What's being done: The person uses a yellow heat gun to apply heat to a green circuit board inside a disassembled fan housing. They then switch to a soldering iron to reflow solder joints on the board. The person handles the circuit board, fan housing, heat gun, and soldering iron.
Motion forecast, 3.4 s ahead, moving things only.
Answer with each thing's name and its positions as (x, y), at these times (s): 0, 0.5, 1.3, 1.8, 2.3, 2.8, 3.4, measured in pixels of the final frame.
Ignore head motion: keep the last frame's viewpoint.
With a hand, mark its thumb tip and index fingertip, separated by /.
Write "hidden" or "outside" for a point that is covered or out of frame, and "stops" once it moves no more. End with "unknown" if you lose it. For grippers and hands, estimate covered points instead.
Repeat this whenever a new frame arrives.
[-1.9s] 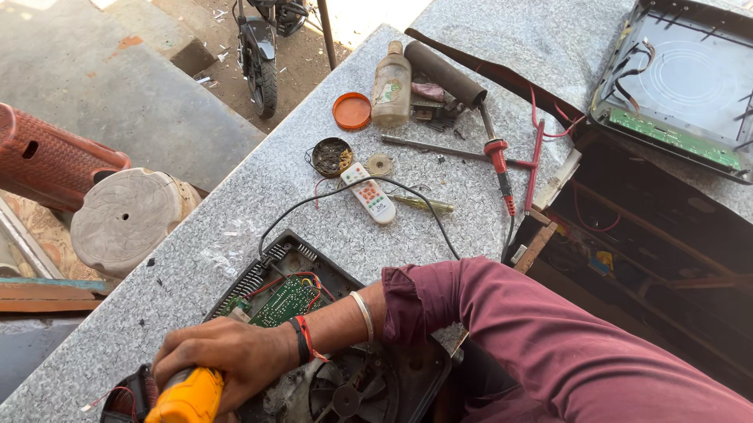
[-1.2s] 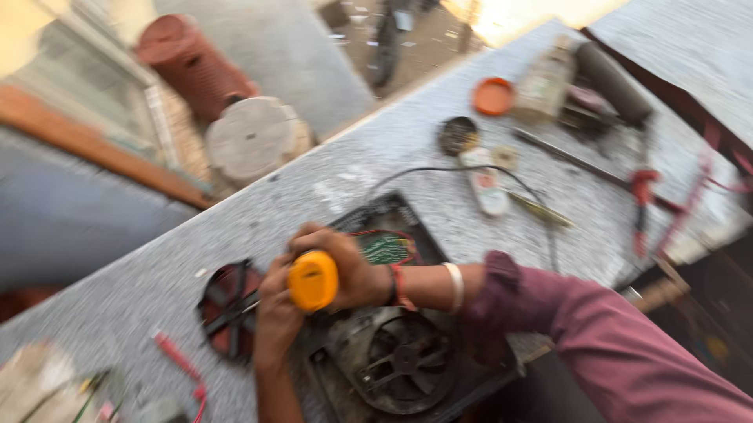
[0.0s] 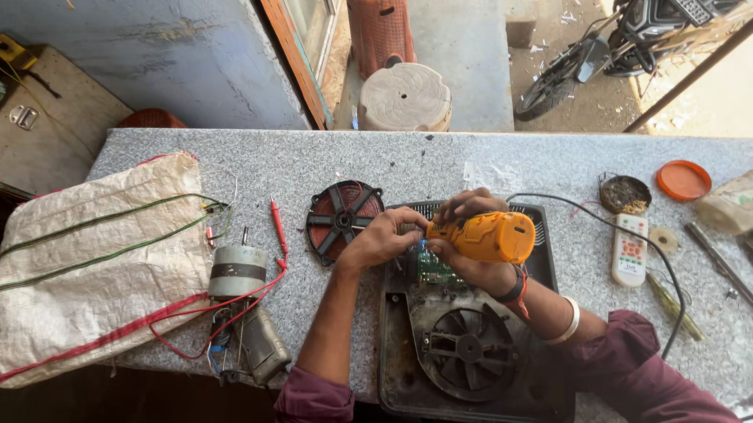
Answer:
yellow electric screwdriver: (488, 236) (494, 235) (499, 227) (501, 227) (502, 228) (510, 224) (583, 188)
right hand: (432, 243)/(463, 212) (431, 241)/(463, 209) (433, 238)/(471, 203) (440, 236)/(476, 207) (440, 232)/(474, 204) (450, 231)/(483, 204) (567, 181)/(582, 165)

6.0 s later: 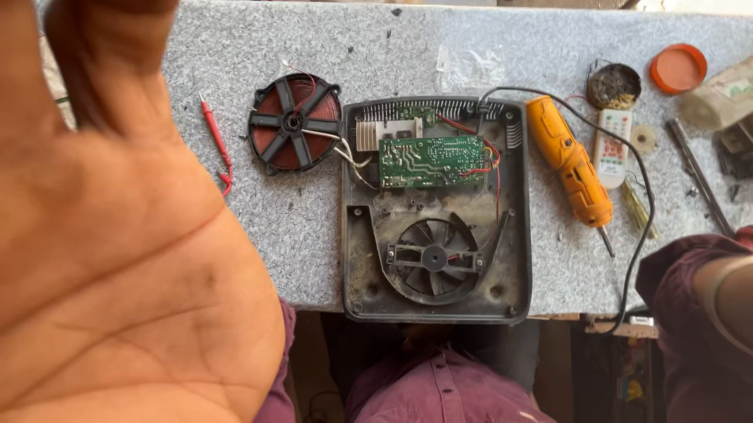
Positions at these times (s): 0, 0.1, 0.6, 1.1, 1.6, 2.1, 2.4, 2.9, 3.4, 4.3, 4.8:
yellow electric screwdriver: (569, 162) (569, 162) (569, 162) (569, 162) (569, 162) (569, 162) (563, 159) (561, 144) (581, 160) (529, 146) (507, 150)
finned aluminium heat sink: (386, 133) (386, 133) (386, 133) (386, 133) (386, 133) (386, 133) (386, 133) (404, 133) (404, 133) (389, 116) (387, 116)
green circuit board: (432, 161) (432, 161) (432, 161) (432, 161) (432, 161) (432, 161) (432, 161) (432, 161) (432, 161) (422, 158) (416, 157)
left hand: (178, 215)/(104, 96) (167, 214)/(97, 103) (428, 135)/(416, 112) (411, 124)/(404, 112) (412, 123)/(406, 117) (401, 120)/(394, 113) (398, 115)/(394, 115) (408, 126)/(405, 114) (409, 127)/(409, 115) (414, 131)/(420, 123) (413, 126)/(412, 124)

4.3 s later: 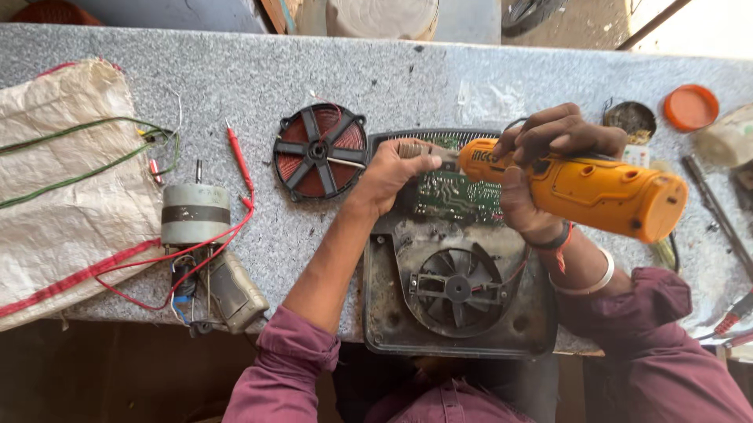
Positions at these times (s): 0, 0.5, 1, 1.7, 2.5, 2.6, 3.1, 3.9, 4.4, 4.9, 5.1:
yellow electric screwdriver: (576, 188) (550, 190) (552, 190) (532, 192) (520, 197) (514, 199) (525, 187) (526, 186) (540, 172) (571, 151) (608, 141)
green circuit board: (461, 194) (454, 193) (453, 193) (447, 193) (444, 192) (443, 193) (451, 193) (456, 192) (463, 194) (476, 193) (475, 201)
left hand: (436, 163)/(441, 155) (434, 158)/(432, 156) (434, 157)/(433, 154) (434, 157)/(429, 154) (437, 157)/(420, 146) (435, 157)/(419, 146) (435, 159)/(415, 149) (434, 158)/(415, 147) (436, 157)/(418, 148) (430, 153)/(410, 127) (429, 154)/(422, 140)
right hand: (510, 164)/(559, 140) (498, 163)/(533, 151) (496, 160)/(527, 152) (479, 164)/(510, 153) (460, 171)/(492, 161) (458, 174)/(490, 162) (460, 169)/(496, 156) (460, 168)/(496, 154) (479, 156)/(512, 140) (505, 140)/(549, 119) (523, 120)/(584, 91)

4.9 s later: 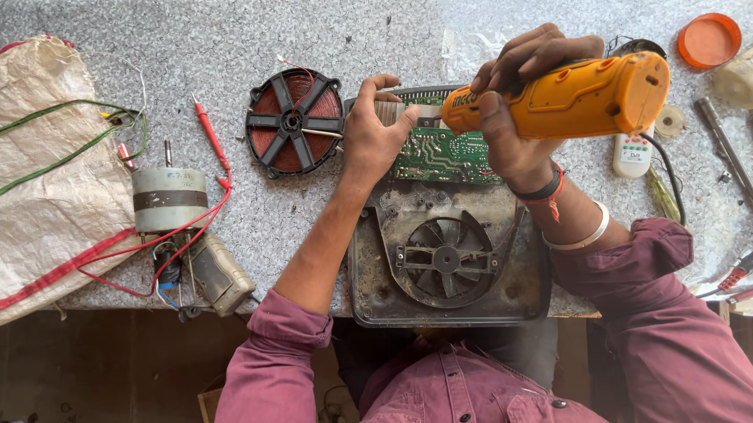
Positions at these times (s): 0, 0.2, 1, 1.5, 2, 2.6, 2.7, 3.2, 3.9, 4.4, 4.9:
yellow electric screwdriver: (559, 100) (602, 84) (577, 127) (579, 130) (579, 130) (579, 130) (579, 130) (579, 130) (579, 130) (579, 130) (592, 112)
finned aluminium heat sink: (402, 115) (414, 116) (419, 121) (420, 123) (406, 130) stops
left hand: (416, 112)/(394, 85) (415, 113)/(407, 99) (427, 123)/(407, 126) (422, 127)/(411, 132) (420, 134)/(409, 136) (412, 132)/(411, 129) (407, 134)/(417, 132) (414, 141)/(425, 135) (412, 135)/(414, 130) (238, 106)/(237, 106) (231, 143)/(225, 138)
right hand: (487, 92)/(537, 64) (506, 67)/(576, 25) (547, 131)/(593, 101) (472, 136)/(481, 98) (444, 198)/(439, 128) (446, 198)/(439, 131) (446, 198)/(439, 130) (446, 199)/(438, 133) (446, 195)/(436, 132) (525, 103)/(552, 71) (570, 124)/(595, 104)

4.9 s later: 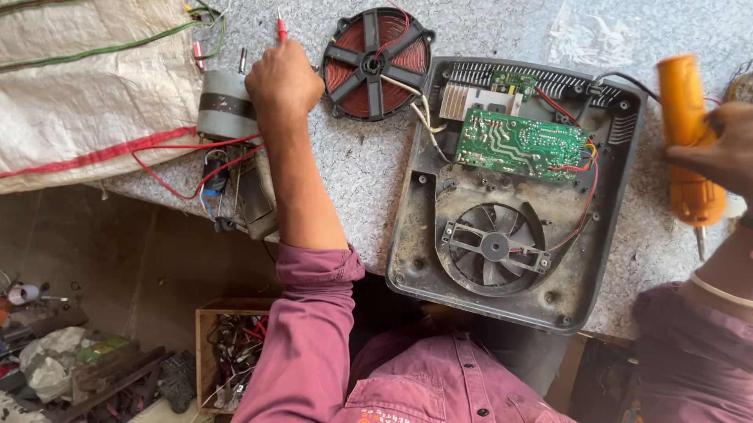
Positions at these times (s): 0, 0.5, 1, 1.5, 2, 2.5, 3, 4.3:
yellow electric screwdriver: (689, 141) outside (683, 83) (664, 103) (629, 114) (636, 101) (631, 145) (659, 107)
finned aluminium heat sink: (475, 102) (475, 102) (498, 104) (499, 103) (498, 103) (497, 102) (496, 101) (419, 25)
left hand: (301, 73)/(295, 67) (508, 110)/(500, 70) (507, 104)/(493, 87) (508, 99)/(496, 90) (507, 100)/(496, 93) (505, 99)/(492, 95) (503, 94)/(490, 96) outside
right hand: (653, 151)/(687, 136) (692, 108)/outside (558, 97)/(616, 64) (552, 108)/(612, 72) (522, 115)/(577, 79) (524, 108)/(579, 74) (530, 132)/(576, 98) (550, 107)/(606, 64)

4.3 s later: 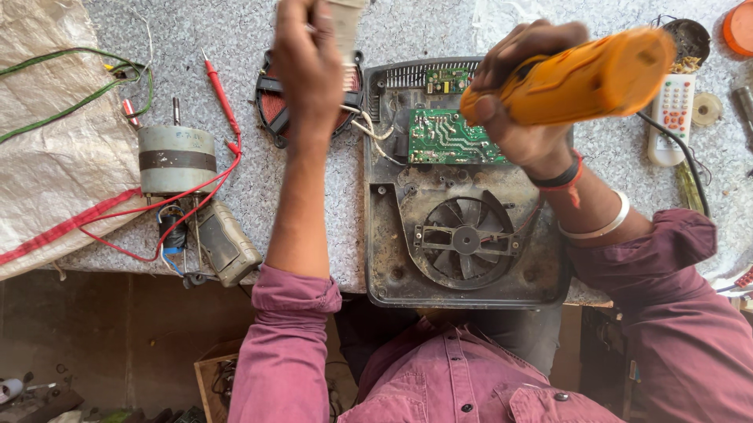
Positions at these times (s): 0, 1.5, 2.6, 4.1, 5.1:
yellow electric screwdriver: (571, 82) (609, 102) stops
finned aluminium heat sink: (342, 41) (283, 181) stops
red-handled soldering iron: (751, 275) (751, 275) (751, 275) hidden outside
left hand: (326, 7)/(326, 8) (442, 103)/(441, 80) (438, 115)/(453, 66) (421, 104)/(433, 79) (400, 99)/(413, 81)
right hand: (479, 98)/(519, 48) (460, 119)/(454, 101) (451, 125)/(451, 110) (579, 99)/(582, 86) outside

